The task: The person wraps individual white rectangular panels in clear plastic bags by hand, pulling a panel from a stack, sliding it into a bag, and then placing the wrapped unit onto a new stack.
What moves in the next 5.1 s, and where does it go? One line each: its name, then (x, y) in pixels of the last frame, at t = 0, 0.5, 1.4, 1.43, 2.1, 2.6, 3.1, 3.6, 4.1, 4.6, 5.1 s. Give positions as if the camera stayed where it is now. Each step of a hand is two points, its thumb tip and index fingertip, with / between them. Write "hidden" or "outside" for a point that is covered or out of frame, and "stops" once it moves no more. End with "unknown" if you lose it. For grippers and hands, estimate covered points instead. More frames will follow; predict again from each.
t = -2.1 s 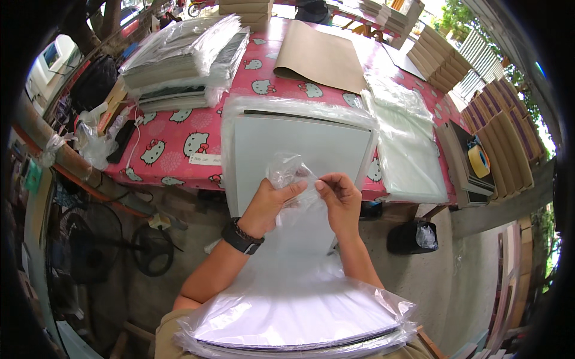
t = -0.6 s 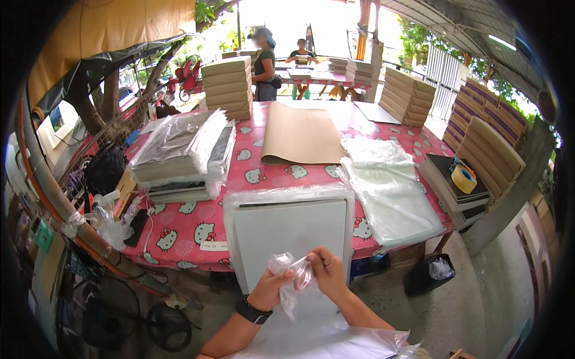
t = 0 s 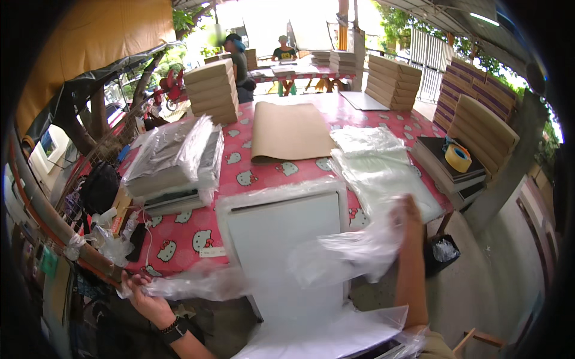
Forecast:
clear plastic bag: (355, 250) (282, 302) (327, 284) (320, 281) (280, 236) (287, 270) (346, 296) (325, 356) (314, 352) stops
clear plastic bag: (193, 285) hidden hidden hidden (232, 290) (222, 315) (217, 304) (210, 291) (269, 271) (275, 280) (296, 295)
white and black panel: (286, 247) (286, 247) (286, 247) (286, 247) (286, 255) (291, 277) (340, 300) (318, 354) (313, 348) stops
left hand: (139, 276)/(143, 267) (216, 268)/(228, 268) (233, 309)/(255, 300) (224, 295)/(244, 289) (235, 228)/(228, 220) (241, 268)/(244, 273) (267, 312)/(262, 306) (223, 271)/(236, 252) (283, 245)/(293, 235) (267, 253)/(282, 256) (297, 296)/(302, 277)
right hand: (394, 209)/(392, 207) (333, 318)/(326, 316) (357, 320)/(332, 322) (355, 322)/(332, 323) (350, 212)/(342, 192) (369, 225)/(363, 225) (357, 289)/(357, 286) (326, 321)/(318, 318) (303, 246)/(302, 243) (320, 234)/(318, 241) (312, 271)/(313, 272)

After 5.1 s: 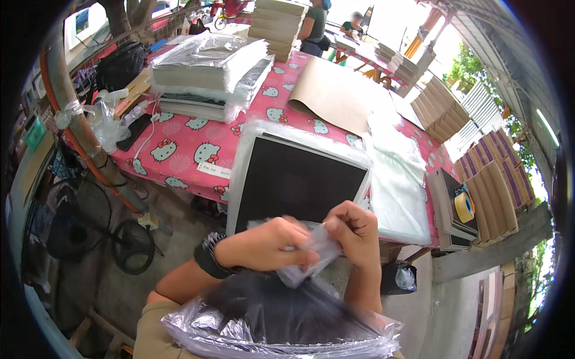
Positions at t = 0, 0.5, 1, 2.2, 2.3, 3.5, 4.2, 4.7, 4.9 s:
clear plastic bag: (307, 251) (265, 235) (315, 186) (297, 310) stops
clear plastic bag: hidden hidden hidden hidden hidden (395, 190) (316, 248) (293, 236) (297, 229)
white and black panel: (298, 190) (298, 190) (294, 222) (296, 310) stops
left hand: (304, 252)/(314, 234) (193, 190)/(209, 174) (254, 159)/(261, 138) (220, 245)/(215, 237) (219, 239)/(215, 230) (248, 263)/(258, 255) (262, 245)/(267, 226) (287, 210)/(291, 210) (294, 212)/(298, 212)
right hand: (326, 232)/(324, 234) (351, 281)/(338, 272) (361, 200)/(364, 185) (339, 267)/(333, 261) (349, 264)/(338, 255) (408, 182)/(407, 181) (336, 221)/(335, 208) (303, 214)/(306, 209) (316, 207)/(319, 207)

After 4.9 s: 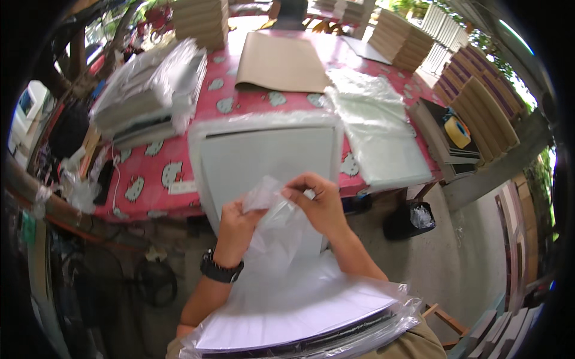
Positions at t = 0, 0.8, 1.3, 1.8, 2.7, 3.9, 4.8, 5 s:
clear plastic bag: (274, 220) (271, 217) (267, 216) (269, 225) (272, 255) (274, 225) (273, 201) (276, 227)
clear plastic bag: hidden hidden hidden hidden (181, 210) (161, 198) (206, 264) (202, 261)
white and black panel: (270, 171) (270, 171) (270, 171) (270, 171) (270, 171) (270, 171) (273, 215) (276, 230)
left hand: (265, 204)/(269, 202) (251, 207)/(263, 196) (248, 194)/(263, 190) (244, 208)/(251, 192) (233, 258)/(254, 257) (184, 214)/(190, 188) (204, 233)/(208, 230) (220, 259)/(221, 257)
right hand: (284, 191)/(288, 189) (291, 180)/(294, 187) (287, 190)/(287, 199) (308, 210)/(296, 210) (315, 270)/(308, 260) (363, 219)/(350, 198) (344, 213)/(336, 204) (330, 247)/(324, 238)

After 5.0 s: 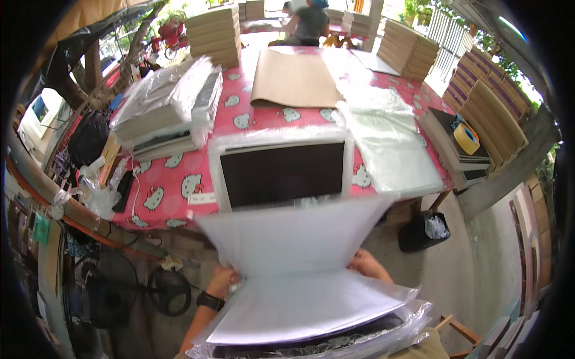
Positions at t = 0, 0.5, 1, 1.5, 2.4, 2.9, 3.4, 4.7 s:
clear plastic bag: (292, 238) (301, 314) stops
clear plastic bag: (220, 267) (210, 260) (258, 214) (279, 218) (282, 226) (288, 230) (289, 238) (269, 250)
white and black panel: (292, 241) (297, 310) (302, 310) stops
left hand: (236, 267)/(237, 265) (206, 227)/(208, 223) (258, 185)/(272, 163) (275, 203)/(283, 181) (281, 198)/(273, 181) (284, 198)/(284, 194) (286, 200)/(288, 204) (205, 233)/(239, 230)
right hand: (345, 258)/(339, 249) (376, 295)/(332, 304) (300, 205)/(298, 201) (297, 191)/(293, 190) (302, 202)/(297, 193) (303, 191)/(304, 195) (300, 189)/(304, 196) (345, 243)/(326, 246)

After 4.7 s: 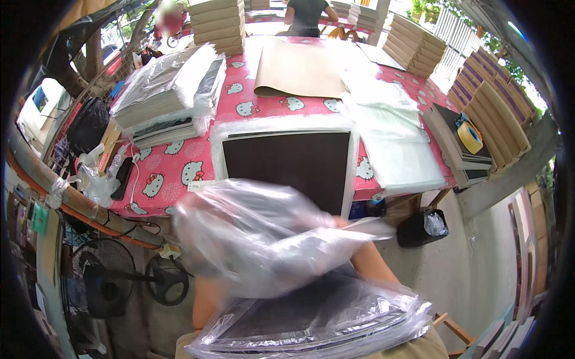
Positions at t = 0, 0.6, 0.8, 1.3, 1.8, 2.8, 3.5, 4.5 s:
clear plastic bag: (270, 241) (291, 179) (295, 186) (295, 201) (292, 197) (300, 309) (293, 303) (304, 295)
pile of clear plastic bags: (392, 136) (392, 136) (392, 136) (392, 136) (392, 136) (392, 136) (399, 136) (401, 148)
white and black panel: (289, 175) (291, 212) (292, 221) (293, 223) (292, 206) (298, 309) (293, 303) (302, 294)
left hand: (204, 222)/(239, 220) (220, 169)/(225, 144) (217, 182)/(221, 158) (203, 187)/(206, 178) (224, 233)/(231, 228) (262, 280)/(272, 274) (258, 268)/(264, 265) (253, 211)/(254, 190)
right hand: (347, 236)/(327, 238) (356, 169)/(354, 149) (360, 164)/(363, 137) (375, 179)/(376, 178) (355, 223)/(350, 217) (322, 269)/(317, 265) (402, 180)/(400, 181) (364, 175)/(360, 170)

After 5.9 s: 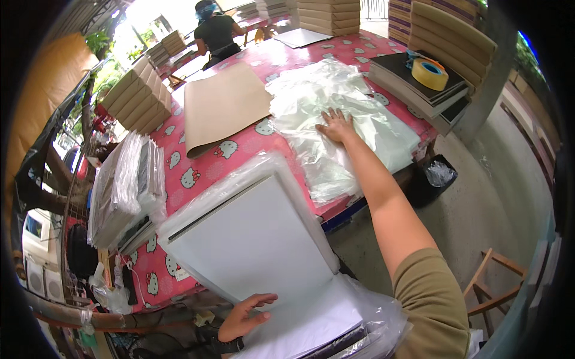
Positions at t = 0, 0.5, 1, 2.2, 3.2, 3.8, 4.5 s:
clear plastic bag: hidden hidden (344, 144) (257, 281) (246, 293) (246, 303) (201, 317)
left hand: (271, 315)/(275, 297) (274, 319)/(277, 301) (269, 322)/(272, 304) (236, 281)/(232, 276) (235, 274)/(237, 270) (208, 284)/(217, 273) (151, 304)/(152, 293)
right hand: (318, 128)/(324, 111) (315, 170)/(319, 159) (359, 129)/(353, 128) (260, 256)/(256, 247) (247, 273)/(256, 273) (256, 285)/(255, 288) (343, 150)/(353, 145)

